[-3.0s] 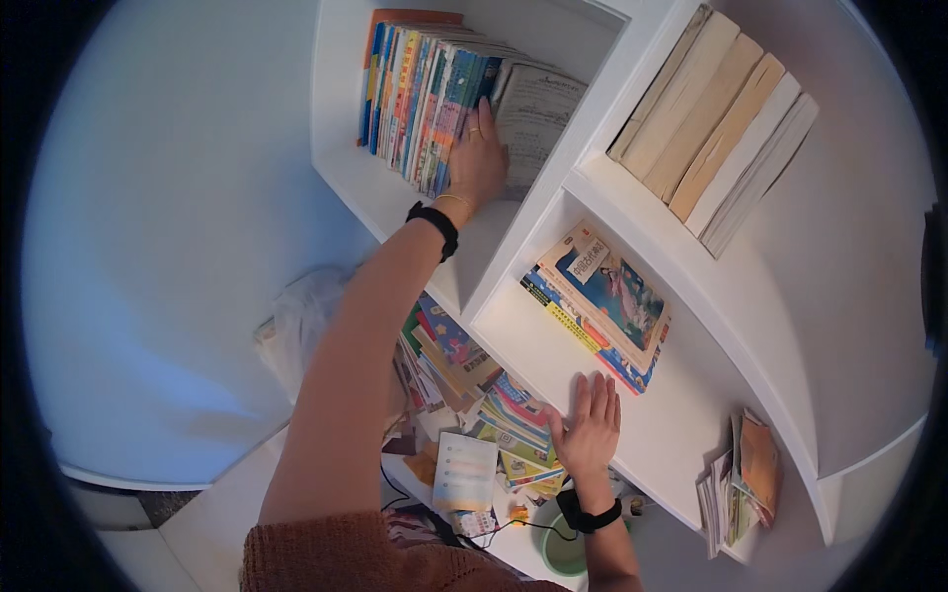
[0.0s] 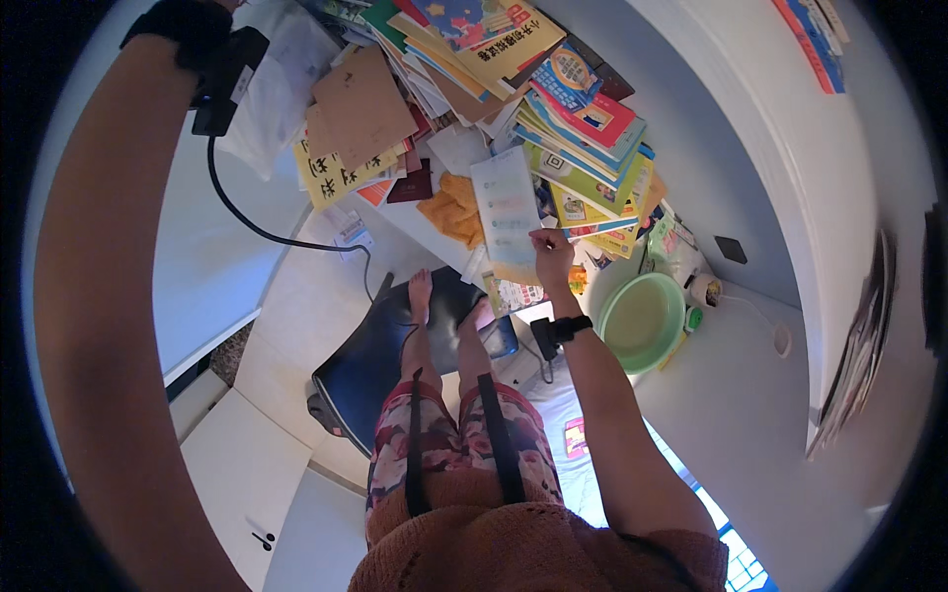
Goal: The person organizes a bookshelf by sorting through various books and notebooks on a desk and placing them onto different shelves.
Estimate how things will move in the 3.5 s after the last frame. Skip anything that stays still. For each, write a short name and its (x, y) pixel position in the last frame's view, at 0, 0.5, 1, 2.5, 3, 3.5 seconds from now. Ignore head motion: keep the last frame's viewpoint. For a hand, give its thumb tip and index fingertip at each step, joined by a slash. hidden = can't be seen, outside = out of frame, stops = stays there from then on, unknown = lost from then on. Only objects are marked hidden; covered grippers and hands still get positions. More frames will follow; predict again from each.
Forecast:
white booklet with pastel bars: (508, 215) (531, 259) (106, 62) hidden hidden hidden
right hand: (535, 239)/(535, 235) (612, 355)/(623, 300) (692, 219)/(782, 120) (696, 135)/(762, 64) (688, 130)/(759, 62) (697, 131)/(771, 61)

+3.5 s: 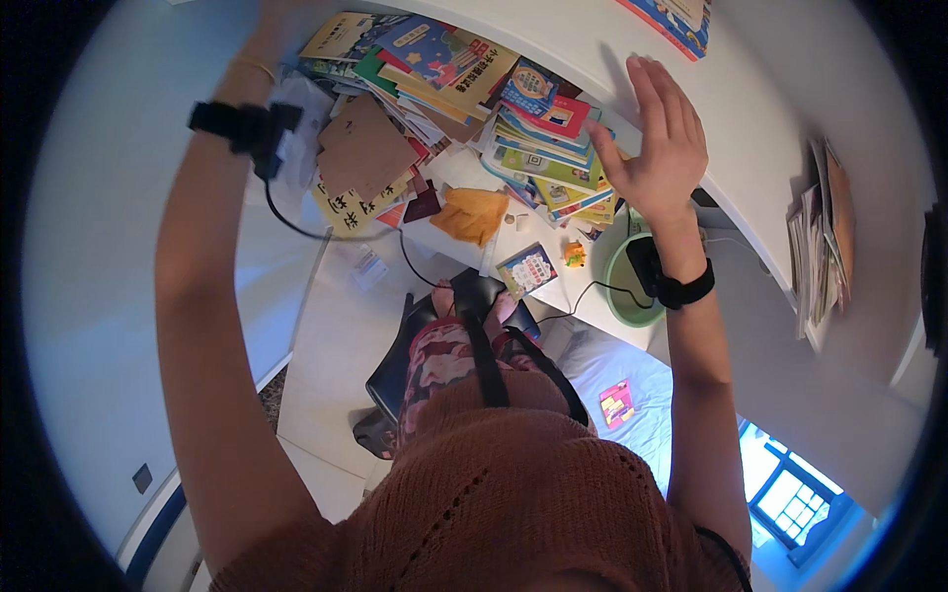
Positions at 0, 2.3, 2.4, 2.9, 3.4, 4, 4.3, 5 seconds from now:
stack of blue workbooks: (545, 135) (567, 156) (567, 161) (621, 203) (609, 290) (665, 230) (758, 116) (735, 152)
right hand: (605, 121)/(633, 70) (602, 159)/(603, 161) (596, 174)/(601, 171) (659, 231)/(661, 229) (674, 349)/(657, 322) (700, 346)/(716, 298) (774, 217)/(805, 204) (770, 247)/(750, 213)

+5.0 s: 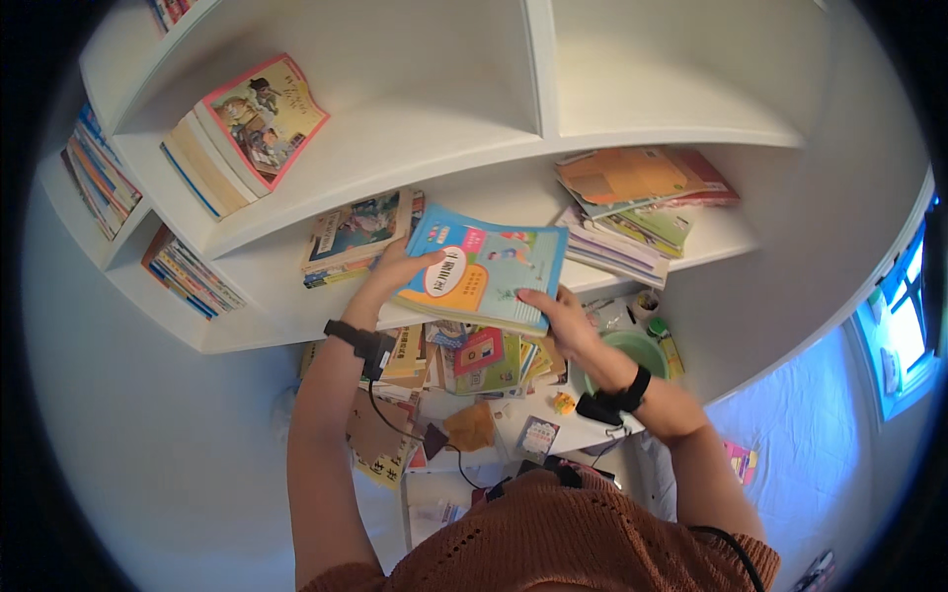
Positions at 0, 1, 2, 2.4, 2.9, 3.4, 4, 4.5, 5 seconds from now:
stack of blue workbooks: (481, 271) (500, 223) stops
orange card with white back: (625, 173) (625, 173) (614, 188) (527, 356) (514, 399) (552, 332) (567, 330) stops
brown kraft notebook: (686, 170) (686, 170) (686, 170) (686, 170) (686, 170) (686, 170) (686, 170) (635, 183) (597, 287)
left hand: (441, 252)/(435, 245) (447, 270)/(430, 252) (443, 272)/(429, 256) (471, 354)/(489, 350) (460, 389)/(468, 388) (423, 275)/(412, 251) (428, 270)/(406, 255) (433, 269)/(414, 254) (504, 356)/(482, 310)
right hand: (524, 294)/(521, 286) (662, 283)/(655, 267) (660, 242)/(654, 234) (575, 388)/(561, 382) (558, 402)/(556, 395) (585, 335)/(585, 332) (632, 207)/(636, 177) (624, 206)/(620, 179) (681, 293)/(673, 277)

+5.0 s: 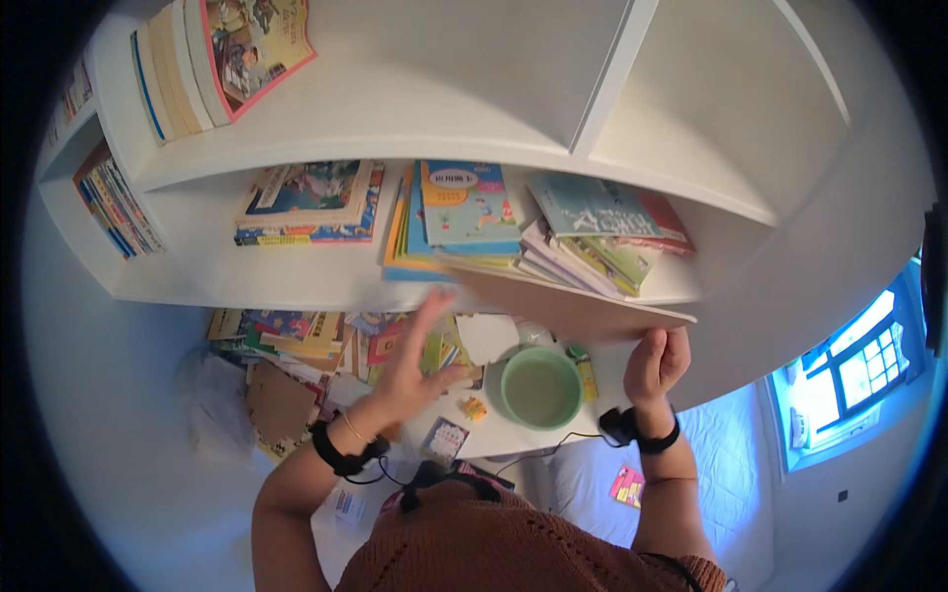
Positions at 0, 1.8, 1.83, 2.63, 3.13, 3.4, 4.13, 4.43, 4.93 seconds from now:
brown kraft notebook: (566, 306) (452, 404) (449, 397) (417, 346) stops
teal Chinese poetry copybook: (592, 207) (592, 207) (592, 207) (592, 207) (594, 198) (497, 325) (519, 343) (530, 347) (562, 356)
left hand: (454, 361)/(438, 308) (416, 416)/(417, 403) (414, 410)/(416, 396) (419, 374)/(420, 376) (415, 360)/(433, 364) (403, 316)/(447, 328) (395, 263)/(399, 261) (438, 206)/(412, 218) (440, 216)/(423, 215)
right hand: (651, 328)/(644, 311) (480, 399)/(460, 401) (481, 396)/(462, 398) (598, 254)/(607, 228) (597, 225)/(600, 224) (555, 393)/(542, 380) (544, 387)/(546, 368) (559, 388)/(561, 367) (589, 400)/(589, 379)

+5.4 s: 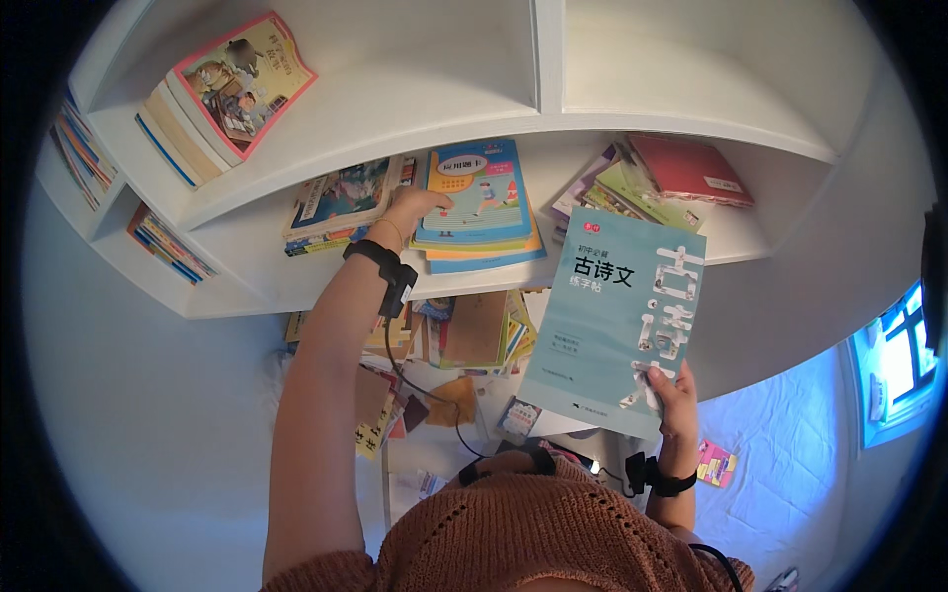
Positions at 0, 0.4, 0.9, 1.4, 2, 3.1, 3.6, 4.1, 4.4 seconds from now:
stack of blue workbooks: (477, 201) (481, 200) (399, 214) (408, 211) (410, 197) (472, 256) stops
teal Chinese poetry copybook: (616, 320) (589, 329) (513, 296) (498, 275) (487, 211) hidden hidden hidden hidden
red notebooks in plastic wrap: (690, 169) (690, 169) (690, 169) (690, 169) (690, 169) (688, 167) (651, 168) (509, 193) (496, 192)
bunch of green writing workbooks: (640, 198) (640, 198) (640, 198) (640, 198) (640, 198) (640, 198) (640, 198) (640, 198) (658, 186)
left hand: (454, 204)/(447, 202) (446, 197)/(452, 196) (335, 211)/(351, 206) (341, 210)/(362, 200) (358, 190)/(371, 182) (462, 228)/(449, 203) (453, 225)/(440, 199) (461, 226)/(439, 196) (435, 218)/(418, 197)
right hand: (650, 371)/(652, 347) (627, 369)/(622, 350) (549, 320)/(543, 307) (541, 279)/(530, 272) (540, 246)/(542, 214) (703, 169)/(690, 171) (690, 159)/(677, 158) (585, 175)/(579, 179) (658, 232)/(676, 193)

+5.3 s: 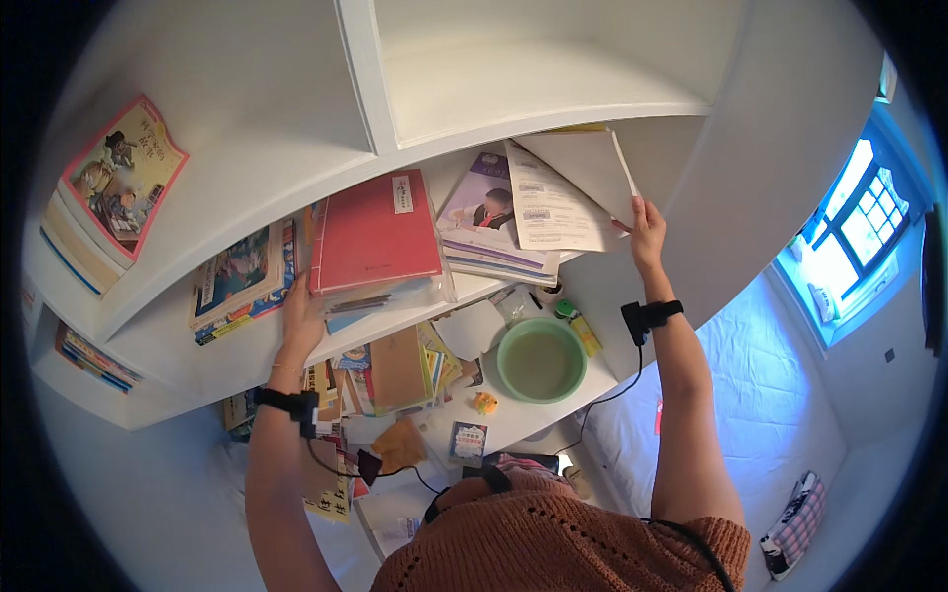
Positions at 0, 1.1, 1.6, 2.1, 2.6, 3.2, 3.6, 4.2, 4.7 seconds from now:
bunch of green writing workbooks: (575, 181) (606, 168) (581, 187) (571, 188) (580, 164) (570, 192) (612, 176) (571, 196) (571, 205)
stack of purple workbooks: (486, 222) (528, 210) (534, 229) (532, 226) (539, 223) (534, 236) (565, 158) (527, 223) (540, 228)
left hand: (313, 295)/(306, 262) (542, 278)/(533, 249) (492, 221)/(473, 221) (519, 154)/(524, 163) (540, 133)/(542, 137) (521, 201)/(510, 208) (546, 147)/(545, 137) (502, 182)/(510, 193) (542, 221)/(532, 214)
right hand: (634, 197)/(623, 204) (651, 193)/(637, 191) (632, 201)/(614, 207) (630, 194)/(610, 200) (630, 171)/(609, 175) (615, 211)/(603, 220) (625, 172)/(603, 184) (615, 212)/(613, 224) (628, 232)/(626, 247)

